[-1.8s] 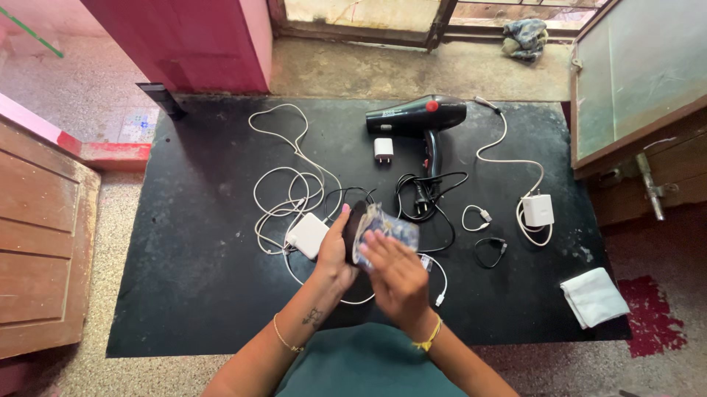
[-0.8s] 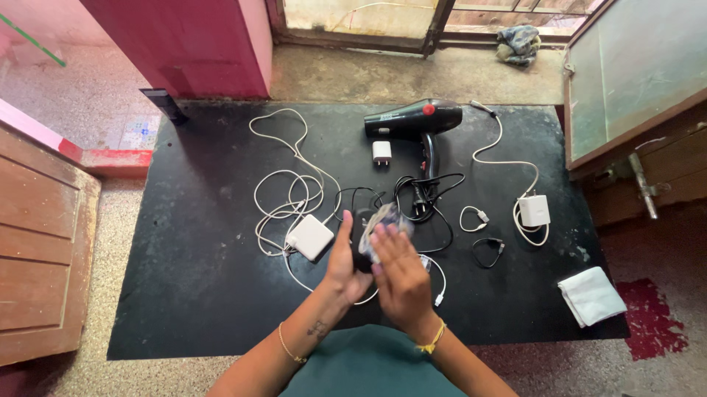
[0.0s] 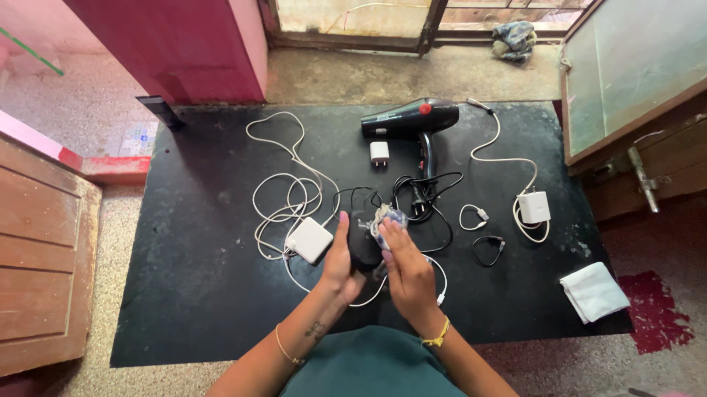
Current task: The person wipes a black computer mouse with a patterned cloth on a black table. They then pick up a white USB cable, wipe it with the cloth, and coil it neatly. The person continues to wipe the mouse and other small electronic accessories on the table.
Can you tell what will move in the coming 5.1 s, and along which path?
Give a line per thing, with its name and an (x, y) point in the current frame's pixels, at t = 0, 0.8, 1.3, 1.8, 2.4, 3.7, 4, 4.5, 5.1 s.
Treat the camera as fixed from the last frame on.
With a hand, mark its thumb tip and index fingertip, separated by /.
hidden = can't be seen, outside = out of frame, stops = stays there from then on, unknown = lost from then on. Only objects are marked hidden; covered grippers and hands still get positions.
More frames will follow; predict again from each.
black computer mouse: (363, 243) (348, 232) (363, 257) (354, 255) (358, 305) (336, 307) (342, 310) (344, 309) (344, 315)
blue patterned cloth: (388, 224) (372, 263) (376, 230) (403, 267) (433, 253) (409, 269) (377, 275) (369, 279) (388, 266)
thin black mouse cable: (356, 195) (356, 195) (356, 195) (356, 195) (356, 195) (354, 247) (352, 235) stops
left hand: (341, 216)/(373, 219) (327, 204)/(357, 213) (352, 222)/(373, 229) (345, 219)/(369, 230) (390, 291)/(385, 280) (370, 307)/(367, 276) (375, 313)/(363, 240) (374, 308)/(360, 234) (373, 303)/(366, 245)
right hand: (386, 250)/(383, 225) (381, 280)/(372, 258) (380, 263)/(376, 235) (432, 248)/(408, 244) (446, 255)/(444, 235) (414, 265)/(407, 252) (386, 280)/(376, 266) (375, 281)/(371, 275) (395, 264)/(389, 257)

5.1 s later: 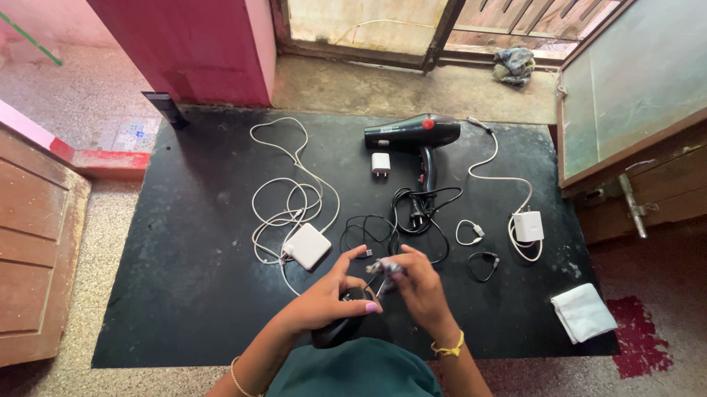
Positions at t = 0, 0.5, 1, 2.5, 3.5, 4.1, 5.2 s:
black computer mouse: (340, 318) (340, 318) (301, 330) (281, 300) (288, 314) (263, 304) (270, 300)
blue patterned cloth: (386, 271) (373, 279) (387, 270) (329, 261) (327, 265) (374, 268) (358, 270)
thin black mouse cable: (370, 236) (369, 235) (348, 271) (296, 232) (304, 245) (316, 264) (310, 262)
left hand: (370, 307)/(365, 250) (371, 306)/(366, 248) (329, 325)/(346, 253) (314, 297)/(326, 228) (325, 311)/(342, 282) (300, 296)/(311, 279) (307, 296)/(319, 276)
right hand: (393, 270)/(388, 263) (377, 281)/(374, 275) (396, 260)/(389, 254) (335, 260)/(332, 252) (335, 263)/(336, 262) (384, 244)/(378, 244) (367, 246)/(363, 248)

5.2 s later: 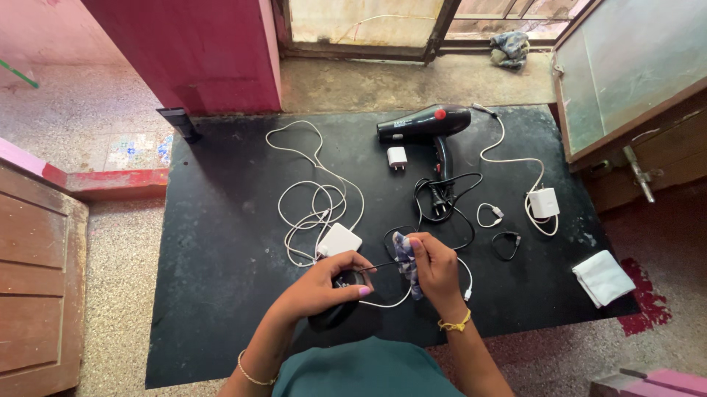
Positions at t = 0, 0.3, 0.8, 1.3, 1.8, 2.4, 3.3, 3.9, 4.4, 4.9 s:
black computer mouse: (336, 300) (321, 297) (317, 298) (301, 289) (309, 304) (295, 292) (302, 295) stops
blue patterned cloth: (407, 261) (422, 257) (419, 258) (432, 253) (420, 254) (411, 261) (386, 256) (384, 257) (379, 262) (388, 258)
left hand: (366, 292)/(371, 272) (350, 286)/(355, 267) (348, 289)/(354, 271) (328, 290)/(331, 266) (345, 303)/(335, 286) (321, 279)/(326, 267) (387, 271)/(379, 262) (383, 271)/(381, 276) (378, 271)/(376, 275) (372, 265)/(370, 269)
right hand: (414, 238)/(407, 240) (430, 231)/(423, 232) (426, 232)/(418, 239) (441, 227)/(438, 230) (429, 227)/(424, 231) (419, 235)/(414, 239) (391, 248)/(392, 250) (390, 242)/(390, 246) (385, 245)/(385, 251) (394, 236)/(395, 241)

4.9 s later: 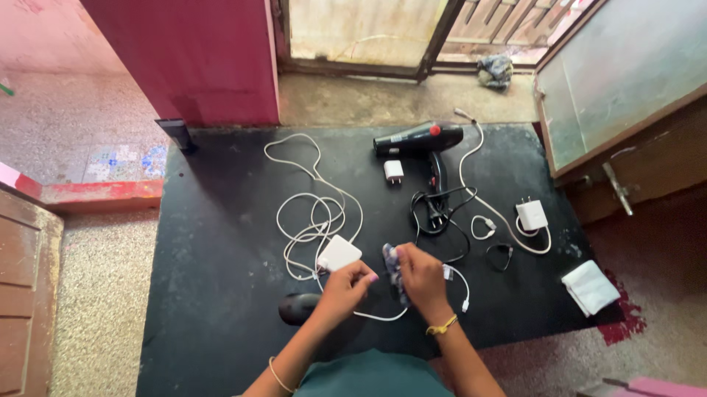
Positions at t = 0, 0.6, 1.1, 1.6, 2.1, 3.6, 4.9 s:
blue patterned cloth: (393, 270) (382, 261) (389, 261) (386, 257) (412, 246) (399, 289) (390, 266)
thin black mouse cable: (381, 276) (383, 268) (379, 258) (384, 262) (388, 258) (376, 234) (389, 247)
left hand: (375, 277)/(373, 281) (379, 270)/(377, 274) (371, 261)/(370, 265) (377, 265)/(376, 269) (361, 262)/(362, 267) (362, 243)/(368, 242) (386, 259)/(388, 261)
right hand: (400, 249)/(400, 254) (383, 242)/(385, 247) (390, 238)/(390, 243) (389, 238)/(389, 243) (414, 229)/(415, 233) (418, 274)/(396, 263) (402, 260)/(392, 253)

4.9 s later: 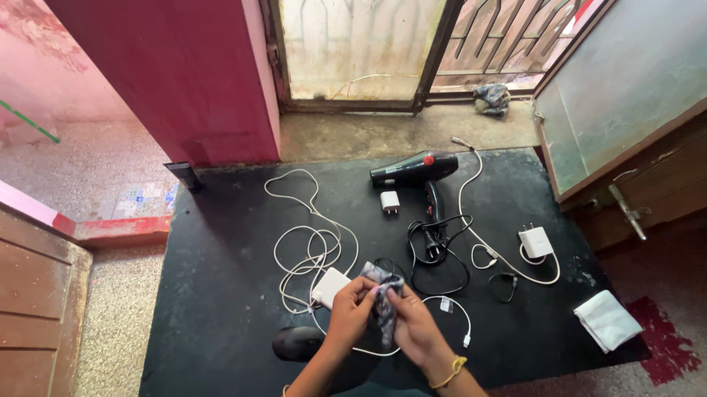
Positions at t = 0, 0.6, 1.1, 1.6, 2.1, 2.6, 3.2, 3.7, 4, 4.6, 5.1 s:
blue patterned cloth: (382, 296) (422, 276) (397, 306) (425, 304) (462, 277) (522, 266) (442, 275) (378, 295) (389, 282) (391, 277) (388, 272)
thin black mouse cable: (381, 276) (374, 279) (376, 281) (387, 284) (390, 255) (404, 252) (374, 249) (374, 292) (387, 296) (389, 291) (390, 288)
left hand: (378, 288)/(381, 290) (359, 278)/(364, 278) (370, 283)/(373, 287) (372, 286)/(375, 290) (344, 273)/(349, 279) (296, 275)/(304, 275) (335, 273)/(343, 260) (377, 298)/(374, 297) (381, 303)/(381, 303) stops
right hand: (393, 288)/(384, 282) (437, 263)/(426, 255) (384, 302)/(390, 286) (432, 272)/(425, 276) (480, 243)/(462, 239) (544, 238)/(532, 228) (467, 256)/(435, 253) (395, 288)/(380, 286) (409, 265)/(392, 263) (409, 260)/(394, 259) (406, 253)/(388, 250)

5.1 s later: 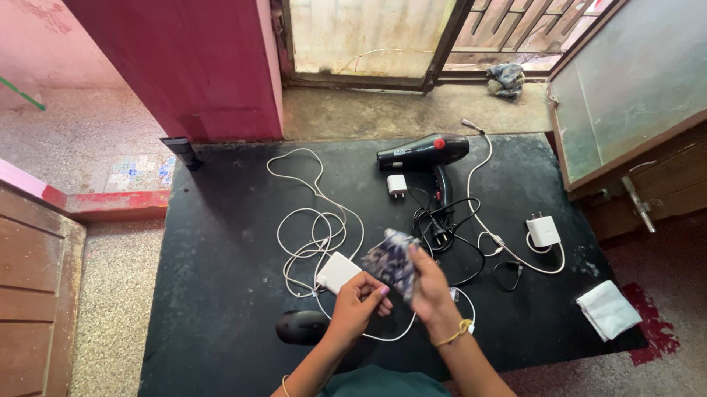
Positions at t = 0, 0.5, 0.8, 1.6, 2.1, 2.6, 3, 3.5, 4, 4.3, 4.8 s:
blue patterned cloth: (392, 262) (380, 279) (392, 264) (384, 268) (379, 276) (403, 258) (388, 268) (391, 271) (386, 275) (405, 259) (391, 280)
thin black mouse cable: (393, 278) (381, 275) (392, 280) (392, 279) (378, 273) (397, 281) (389, 276) (389, 275) (385, 269) (396, 283) (388, 276)
left hand: (384, 288)/(384, 290) (378, 283)/(377, 284) (381, 289)/(381, 291) (384, 300)/(386, 293) (380, 284)/(381, 273) (386, 297)/(390, 291) (386, 293)/(385, 286) (388, 293)/(386, 288) (384, 292)/(382, 288) (390, 298)/(385, 296) (385, 294)/(382, 291)
right hand: (411, 243)/(393, 239) (389, 264)/(378, 271) (408, 248)/(392, 245) (400, 257)/(387, 251) (390, 268)/(380, 264) (418, 248)/(404, 241) (400, 257)/(394, 251) (400, 258)/(395, 250) (390, 264)/(382, 257) (418, 245)/(409, 238) (399, 264)/(391, 259)

